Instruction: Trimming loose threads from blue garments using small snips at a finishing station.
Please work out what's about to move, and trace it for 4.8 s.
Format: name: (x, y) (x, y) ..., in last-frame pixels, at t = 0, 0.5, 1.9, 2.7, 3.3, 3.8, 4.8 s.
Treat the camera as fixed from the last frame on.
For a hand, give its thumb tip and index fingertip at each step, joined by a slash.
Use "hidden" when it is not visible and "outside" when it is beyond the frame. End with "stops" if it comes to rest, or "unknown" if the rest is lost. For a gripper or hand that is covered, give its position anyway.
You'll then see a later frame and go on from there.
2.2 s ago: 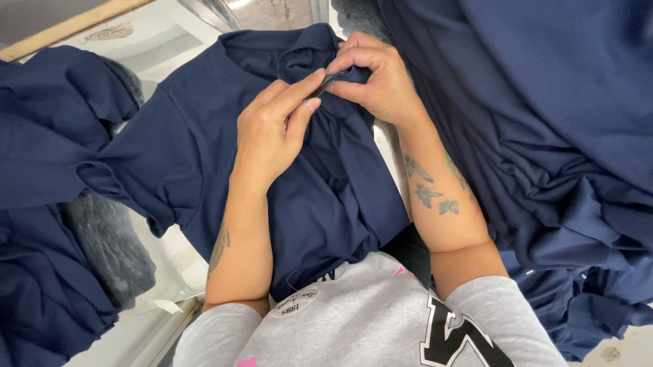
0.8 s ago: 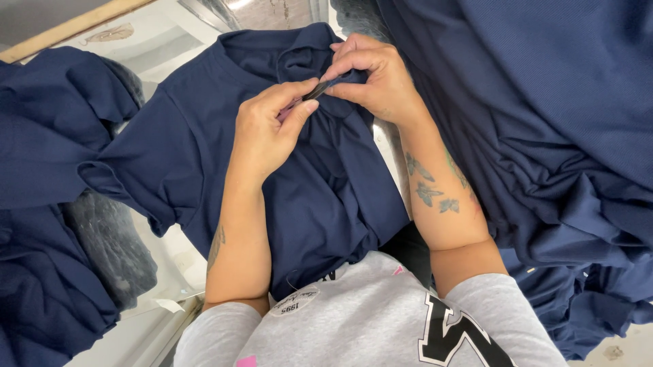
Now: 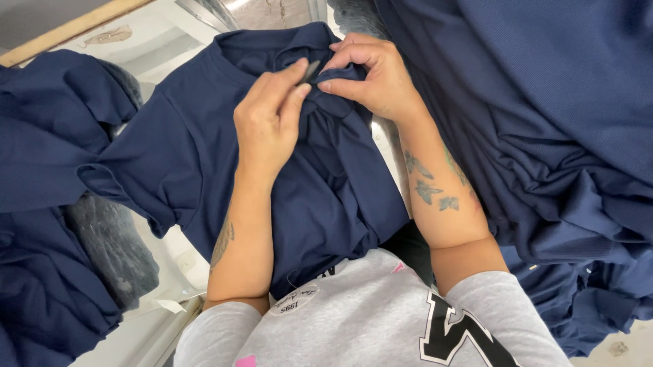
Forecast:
pink thread snips: (305, 76) (309, 97) hidden hidden (127, 200) (142, 147) (251, 200)
navy blue T-shirt: (281, 168) (285, 173) (280, 215) (253, 226) (231, 234) (247, 204) (254, 229)
left hand: (305, 86)/(303, 62) (317, 91)/(318, 87) (191, 239)/(184, 228) unknown
right hand: (317, 86)/(325, 75) (311, 92)/(315, 84) (452, 213)/(440, 187) unknown

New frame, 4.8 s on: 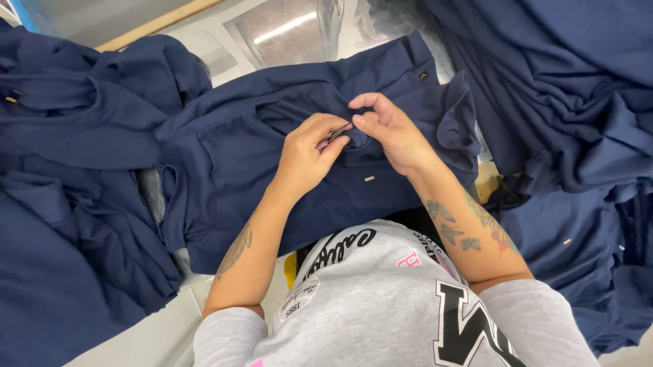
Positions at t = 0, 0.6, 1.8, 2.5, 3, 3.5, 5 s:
pink thread snips: (332, 137) (329, 143) (325, 159) (322, 153) (317, 131) (313, 135) hidden
navy blue T-shirt: (326, 173) (334, 179) (336, 178) (333, 179) (333, 178) (333, 175) (430, 200)
left hand: (347, 137)/(351, 127) (342, 137)/(346, 132) (327, 144)/(330, 152) (336, 142)/(342, 135) (339, 133)/(327, 152) (330, 131)/(330, 133) unknown
right hand: (358, 117)/(357, 103) (361, 127)/(356, 104) (374, 135)/(369, 156) (354, 138)/(356, 140) (358, 129)/(350, 141) (354, 141)/(352, 139) (543, 240)/(539, 203)

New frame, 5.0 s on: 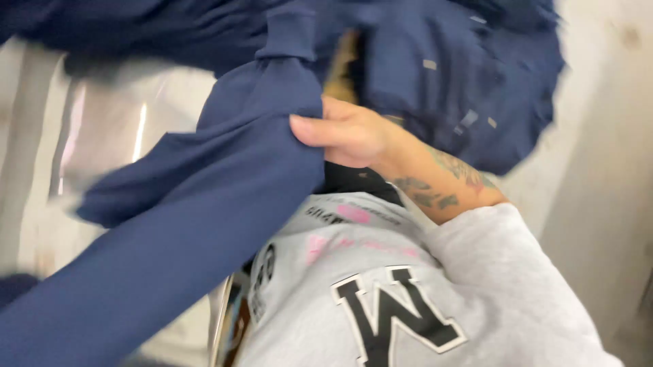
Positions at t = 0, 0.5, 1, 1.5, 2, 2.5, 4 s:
pink thread snips: hidden hidden hidden hidden (129, 204) (91, 213) hidden
navy blue T-shirt: (209, 194) (520, 51) outside (503, 72) stops
navy blue T-shirt: (418, 66) (418, 66) (418, 66) (418, 66) (418, 66) (405, 64) outside

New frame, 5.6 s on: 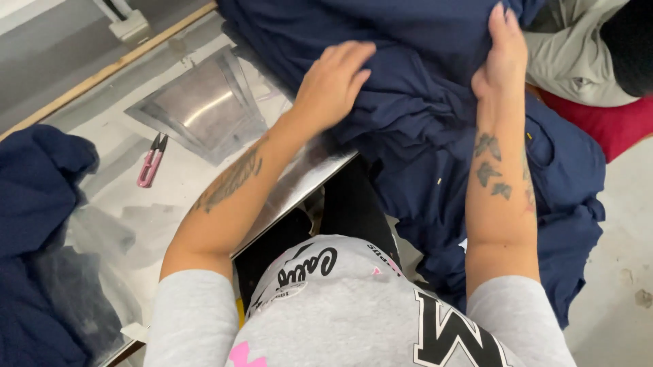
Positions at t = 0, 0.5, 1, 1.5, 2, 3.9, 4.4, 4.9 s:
pink thread snips: (152, 161) (152, 161) (152, 161) (152, 161) (152, 161) outside (229, 145) (217, 148)
navy blue T-shirt: (418, 56) (419, 48) (411, 39) (391, 39) (398, 31) (239, 62) (201, 133) (198, 121)
right hand: (498, 6)/outside (448, 57)/(451, 44) outside outside outside (158, 58)/(186, 85) (262, 169)/(260, 172) (248, 136)/(238, 120)

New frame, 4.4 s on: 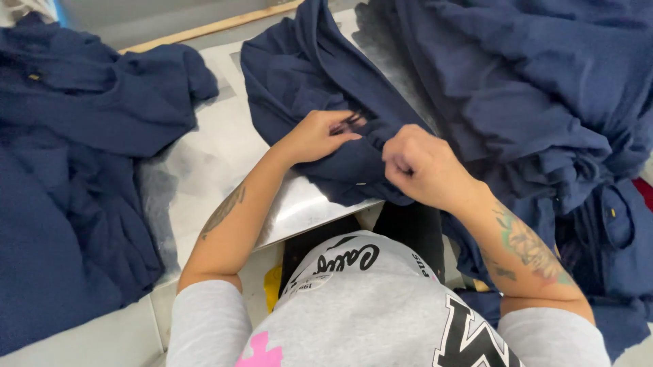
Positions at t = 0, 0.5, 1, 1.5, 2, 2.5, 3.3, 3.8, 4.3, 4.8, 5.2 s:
pink thread snips: (349, 122) (364, 123) (332, 108) (349, 137) (345, 144) (345, 156) (356, 159) (360, 162) (375, 168) (364, 152) (361, 150)
navy blue T-shirt: (326, 102) (346, 90) (352, 92) (351, 94) (346, 100) (345, 104) (357, 104) stops
left hand: (358, 138)/(363, 114) (378, 125)/(376, 101) (353, 115)/(355, 108) (361, 133)/(367, 129) (355, 139)/(358, 136) (354, 153)/(353, 152) (371, 156)/(377, 151) (375, 159)/(382, 150) (379, 158)/(383, 150) (376, 152)/(376, 153) (374, 159)/(377, 136)
right hand: (387, 157)/(387, 159) (390, 121)/(391, 104) (390, 114)/(371, 113) (388, 137)/(399, 114) (407, 138)/(421, 131) (408, 136)/(404, 128) (383, 161)/(390, 148) (383, 164)/(383, 164) (383, 161)/(383, 154) (377, 167)/(377, 165) (380, 163)/(382, 151)

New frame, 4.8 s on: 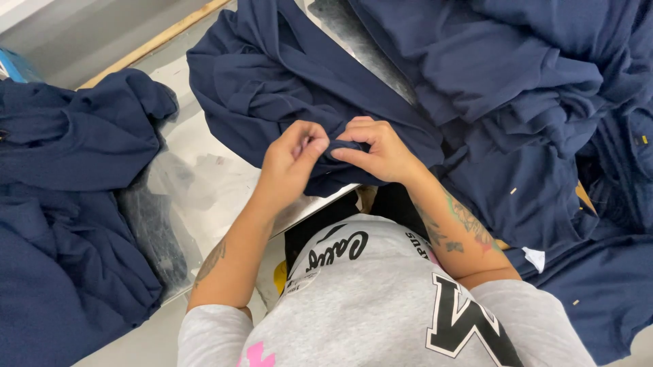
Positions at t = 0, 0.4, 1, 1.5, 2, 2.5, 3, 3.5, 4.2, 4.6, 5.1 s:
pink thread snips: (304, 145) (301, 143) (305, 145) (302, 153) (314, 155) (316, 159) (307, 152) (317, 155) (317, 162) (308, 148) (311, 139)
left hand: (324, 139)/(325, 140) (326, 147)/(320, 123) (324, 139)/(324, 136) (304, 158)/(314, 139) (310, 158)/(322, 146) (324, 156)/(330, 145) (318, 169)/(321, 144) (312, 158)/(322, 146) (322, 157)/(328, 147) (323, 154)/(325, 137) (324, 146)/(327, 134)
right hand: (335, 152)/(335, 151) (335, 149)/(334, 135) (333, 151)/(333, 145) (330, 155)/(329, 148) (328, 159)/(323, 151) (326, 161)/(324, 153) (331, 154)/(329, 144) (328, 159)/(323, 151) (327, 160)/(323, 153) (327, 156)/(326, 148) (338, 143)/(340, 130)

